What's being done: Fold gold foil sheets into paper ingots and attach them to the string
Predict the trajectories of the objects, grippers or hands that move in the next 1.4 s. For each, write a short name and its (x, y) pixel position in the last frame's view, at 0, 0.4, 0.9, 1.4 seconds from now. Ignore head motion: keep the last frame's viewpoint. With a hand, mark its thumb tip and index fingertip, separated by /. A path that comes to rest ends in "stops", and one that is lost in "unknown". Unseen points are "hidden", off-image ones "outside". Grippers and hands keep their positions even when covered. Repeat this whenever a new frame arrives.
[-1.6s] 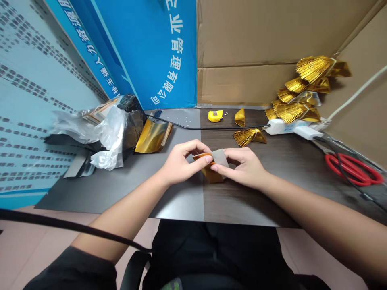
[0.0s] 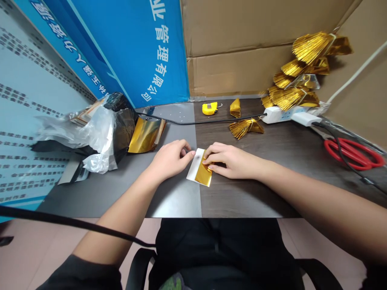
gold foil sheet with white backing: (201, 168) (206, 185) stops
left hand: (193, 154)/(190, 154) (196, 165)/(198, 164) (196, 166)/(198, 165) (195, 171)/(196, 172)
right hand: (209, 166)/(203, 169) (208, 188)/(203, 186) (210, 184)/(206, 191) (211, 189)/(205, 188)

